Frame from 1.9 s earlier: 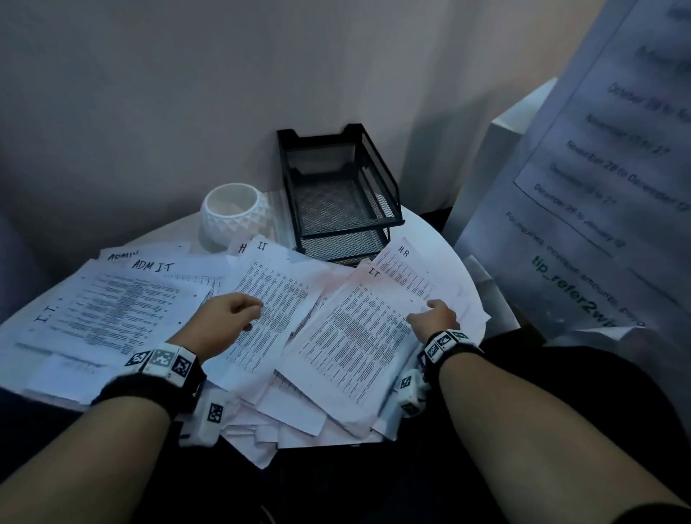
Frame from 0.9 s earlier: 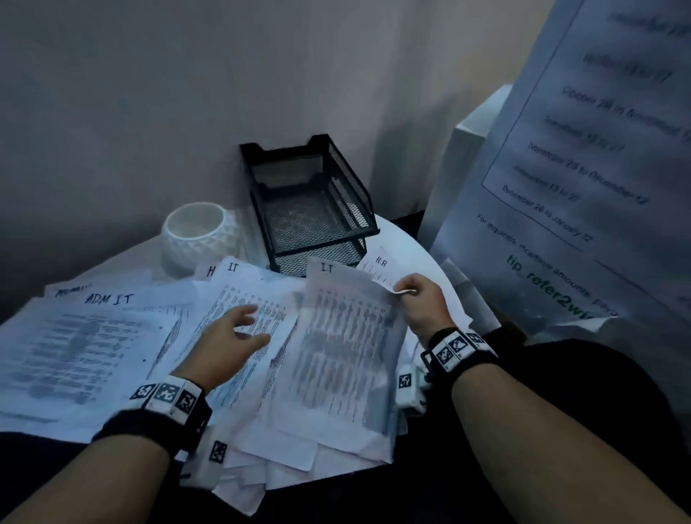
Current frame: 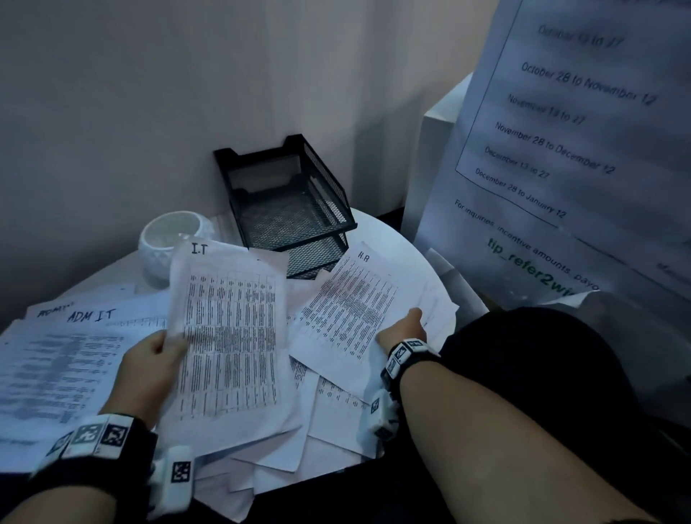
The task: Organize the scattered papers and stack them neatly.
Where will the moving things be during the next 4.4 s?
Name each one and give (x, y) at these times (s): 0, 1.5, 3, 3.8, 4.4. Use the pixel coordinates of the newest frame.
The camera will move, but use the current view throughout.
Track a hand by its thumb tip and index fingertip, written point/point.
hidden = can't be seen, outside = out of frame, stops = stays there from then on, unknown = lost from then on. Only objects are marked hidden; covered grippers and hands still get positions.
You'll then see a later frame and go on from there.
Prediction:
paper stack (IT, HR and ADMIN sheets): (229, 344) (247, 327) (223, 333) (258, 347) (243, 345)
printed sheet marked HR: (351, 313) (269, 310) (231, 329) hidden hidden
printed sheet marked Admin: hidden hidden (343, 252) (258, 342) (243, 343)
left hand: (184, 334)/(195, 342) (181, 343)/(198, 328) (174, 339)/(183, 346) (209, 347)/(213, 350) (194, 346)/(198, 346)
right hand: (387, 331)/(410, 317) (319, 330)/(309, 326) (395, 240)/(392, 239) (349, 306)/(354, 300) (398, 320)/(398, 320)

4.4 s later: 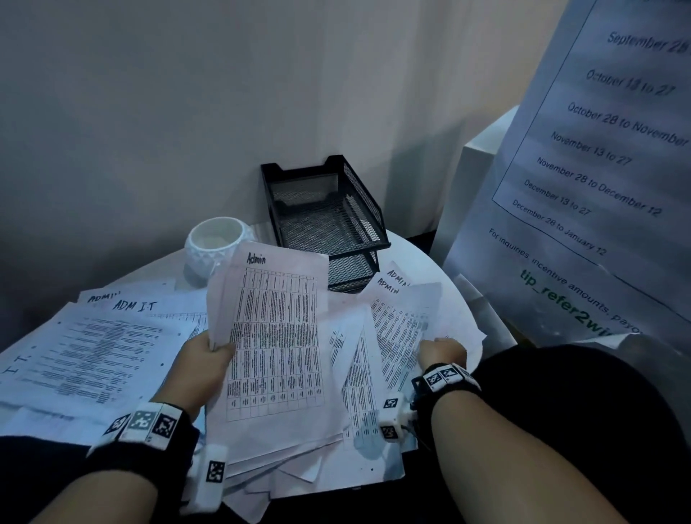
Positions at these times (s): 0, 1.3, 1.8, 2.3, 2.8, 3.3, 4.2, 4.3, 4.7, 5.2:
paper stack (IT, HR and ADMIN sheets): (273, 348) (238, 317) (299, 343) (282, 344) (271, 339) (228, 320) (279, 277) (273, 317) (273, 310) (249, 250)
printed sheet marked Admin: (275, 346) (240, 311) hidden hidden hidden hidden hidden hidden hidden hidden
printed sheet marked ADMIN: (397, 330) (346, 266) (302, 340) (284, 342) (274, 336) (228, 308) hidden hidden hidden hidden
printed sheet marked ADMIN: hidden hidden (415, 311) (396, 315) (422, 249) (319, 270) (281, 277) (275, 317) (274, 310) (250, 250)
left hand: (231, 343)/(235, 344) (225, 326)/(236, 316) (259, 341)/(264, 337) (240, 345)/(242, 346) (234, 339)/(235, 337) (220, 330)/(223, 319) (240, 309)/(237, 317) (237, 322)/(238, 307) (240, 343)/(235, 359) (232, 288)/(235, 301)
right hand: (424, 342)/(424, 342) (400, 251)/(398, 247) (359, 312)/(362, 306) (405, 342)/(424, 352) (431, 271)/(427, 271) (369, 283)/(364, 280) (340, 302)/(339, 279) (337, 304)/(339, 288) (328, 339)/(325, 334) (312, 321)/(317, 324)

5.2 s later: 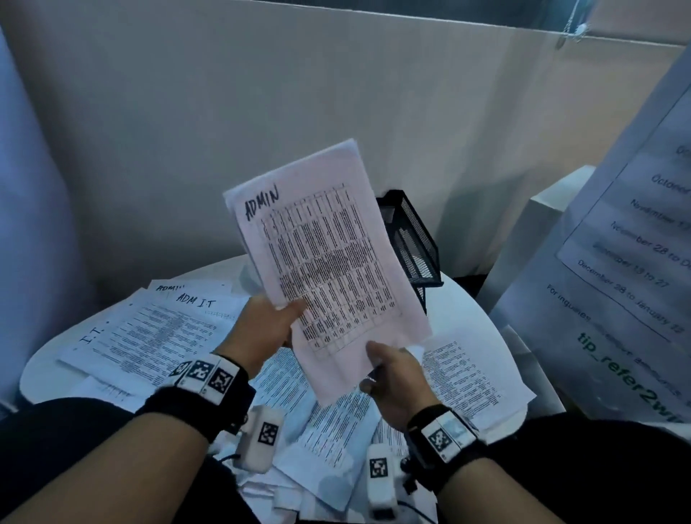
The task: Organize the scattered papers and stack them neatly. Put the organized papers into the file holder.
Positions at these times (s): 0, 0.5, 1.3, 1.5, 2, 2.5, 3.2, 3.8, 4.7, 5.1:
paper stack (IT, HR and ADMIN sheets): (326, 270) (378, 247) (367, 229) (376, 236) stops
paper stack (IT, Task List and ADMIN sheets): hidden (288, 358) (288, 358) (288, 358) (281, 362) (325, 345) (267, 346) (275, 346) (302, 348) (278, 336)
printed sheet marked ADMIN: (326, 270) (379, 247) (367, 229) (376, 236) stops
unlabelled printed sheet: hidden hidden (295, 346) (295, 346) hidden hidden (354, 410) (385, 338) (313, 350) (284, 340)
printed sheet marked H.R: hidden hidden hidden hidden hidden hidden hidden (372, 480) (375, 420) (405, 350)
left hand: (301, 302)/(301, 314) (278, 330)/(277, 328) (267, 341)/(268, 335) (270, 342)/(271, 334) (257, 339)/(256, 332) (299, 333)/(274, 280) (236, 327)/(237, 334) (260, 321)/(267, 329) (263, 339)/(265, 347) (237, 333)/(242, 343)
right hand: (365, 347)/(368, 350) (411, 296)/(411, 292) (393, 269)/(391, 267) (383, 312)/(380, 310) (330, 359)/(337, 357) (379, 328)/(378, 330) (377, 387)/(379, 389) (429, 312)/(427, 310) (412, 392)/(425, 393) (442, 319)/(442, 317)

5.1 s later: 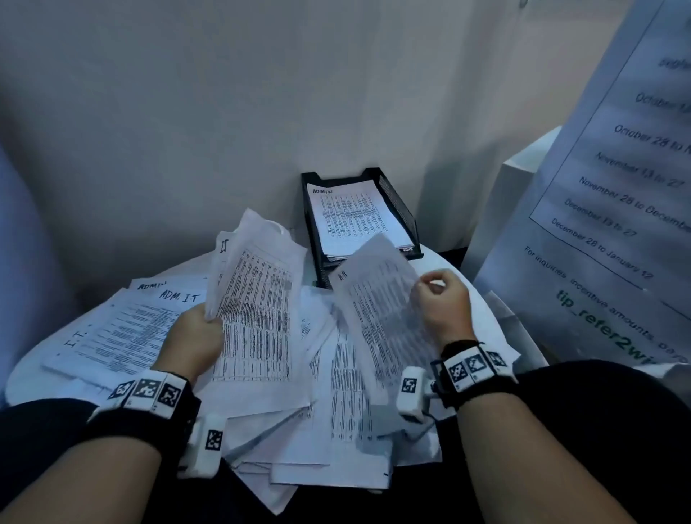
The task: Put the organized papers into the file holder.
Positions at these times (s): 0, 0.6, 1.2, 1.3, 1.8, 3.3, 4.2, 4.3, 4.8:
paper stack (IT, Task List and ADMIN sheets): (257, 319) (310, 327) (282, 323) (278, 323) (251, 318) (267, 317) (271, 300) (273, 301) (312, 331)
printed sheet marked H.R: (383, 319) (323, 327) (284, 323) (280, 323) (252, 319) hidden hidden hidden hidden
printed sheet marked Task List: (351, 405) (355, 394) (358, 385) (356, 387) (369, 301) (270, 315) (273, 296) (276, 296) (332, 213)
printed sheet marked ADMIN: hidden hidden hidden hidden hidden (348, 372) (351, 276) (355, 287) (332, 338)
left hand: (216, 319)/(222, 329) (268, 296)/(283, 312) (243, 320)/(240, 334) (240, 323)/(235, 337) (214, 321)/(220, 322) (229, 324)/(227, 337) (247, 305)/(248, 316) (253, 305)/(254, 318) (261, 308)/(272, 314)
right hand: (420, 288)/(420, 285) (387, 311)/(386, 305) (392, 362)/(400, 362) (381, 363)/(397, 358) (407, 274)/(404, 279) (367, 361)/(369, 365) (395, 212)/(390, 214) (396, 219)/(392, 228) (387, 255)/(387, 256)

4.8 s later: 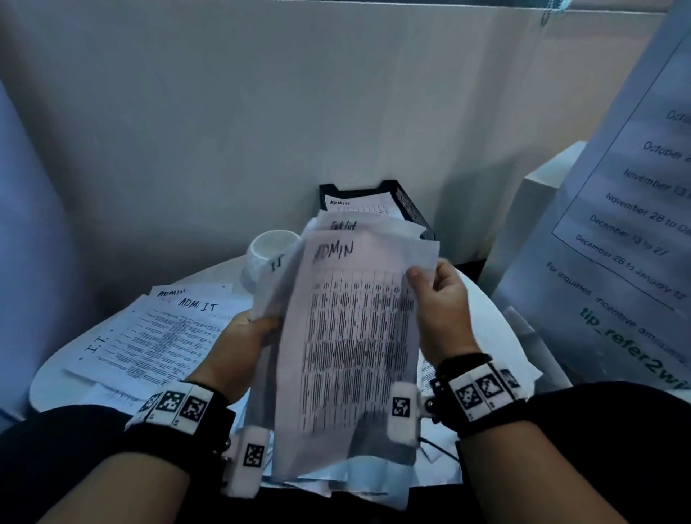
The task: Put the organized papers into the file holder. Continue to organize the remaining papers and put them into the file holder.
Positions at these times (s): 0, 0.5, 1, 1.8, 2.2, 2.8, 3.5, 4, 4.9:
paper stack (IT, Task List and ADMIN sheets): (340, 346) (345, 320) (342, 310) (333, 329) (328, 325) (330, 303) (313, 279) (378, 224) (373, 227)
printed sheet marked Task List: (356, 227) (350, 236) (338, 240) hidden hidden hidden hidden hidden hidden
printed sheet marked ADMIN: (354, 351) (362, 341) (349, 332) (333, 329) (328, 325) (330, 303) (313, 279) (378, 224) (373, 227)
left hand: (284, 319)/(294, 326) (301, 304)/(316, 312) (300, 326)/(294, 305) (288, 344)/(294, 326) (281, 361)/(297, 350) (289, 337)/(287, 353) (304, 314)/(298, 319) (312, 373)/(309, 357) (286, 356)/(286, 342)
right hand: (410, 269)/(410, 270) (415, 277)/(418, 275) (395, 286)/(395, 280) (392, 299)/(384, 302) (386, 322)/(377, 321) (376, 338)/(386, 333) (373, 336)/(373, 337) (407, 266)/(404, 256) (356, 335)/(350, 337)

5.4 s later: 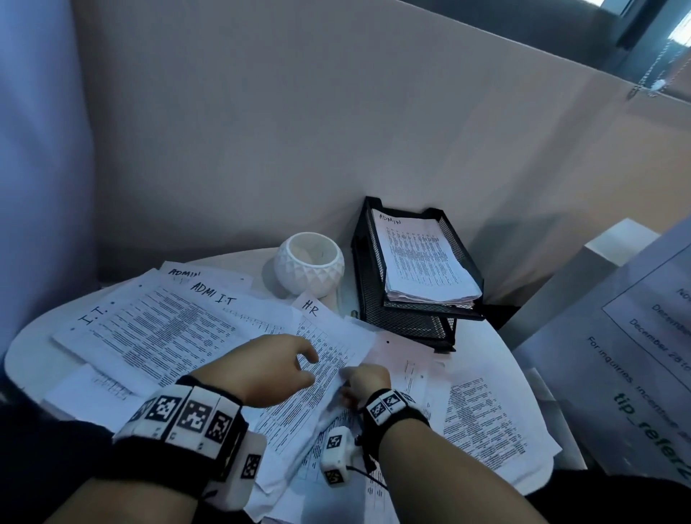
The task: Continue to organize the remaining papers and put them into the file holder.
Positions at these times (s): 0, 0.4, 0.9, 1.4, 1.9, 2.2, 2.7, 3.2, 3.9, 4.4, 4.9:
paper stack (HR, IT and ADMIN sheets): (308, 384) (356, 373) (346, 345) (294, 341) (295, 340) (325, 370) (361, 398) (315, 349) (314, 358) (393, 391) (352, 377)
printed sheet marked I.T: hidden hidden hidden (313, 419) (385, 388) (400, 398) (348, 386) (304, 347) (300, 350) hidden hidden
printed sheet marked ADMIN: hidden hidden hidden hidden (311, 469) (311, 469) (325, 449) (335, 435) (433, 387) (396, 377) (342, 362)
left hand: (315, 372)/(319, 357) (319, 356)/(313, 316) (286, 309)/(271, 337) (246, 304)/(248, 327) (236, 310)/(246, 323) (274, 316)/(289, 325) (331, 341)/(325, 348) (261, 305)/(262, 317) (260, 308)/(262, 319) (334, 330)/(337, 357) (302, 346)/(302, 357)
right hand: (341, 377)/(347, 377) (403, 341)/(400, 343) (386, 356)/(383, 354) (346, 386)/(353, 394) (439, 367)/(433, 364) (458, 369)/(446, 361) (401, 355)/(400, 353) (356, 408)/(376, 395) (465, 378)/(457, 386) (424, 373)/(418, 363) (437, 403)/(441, 398)

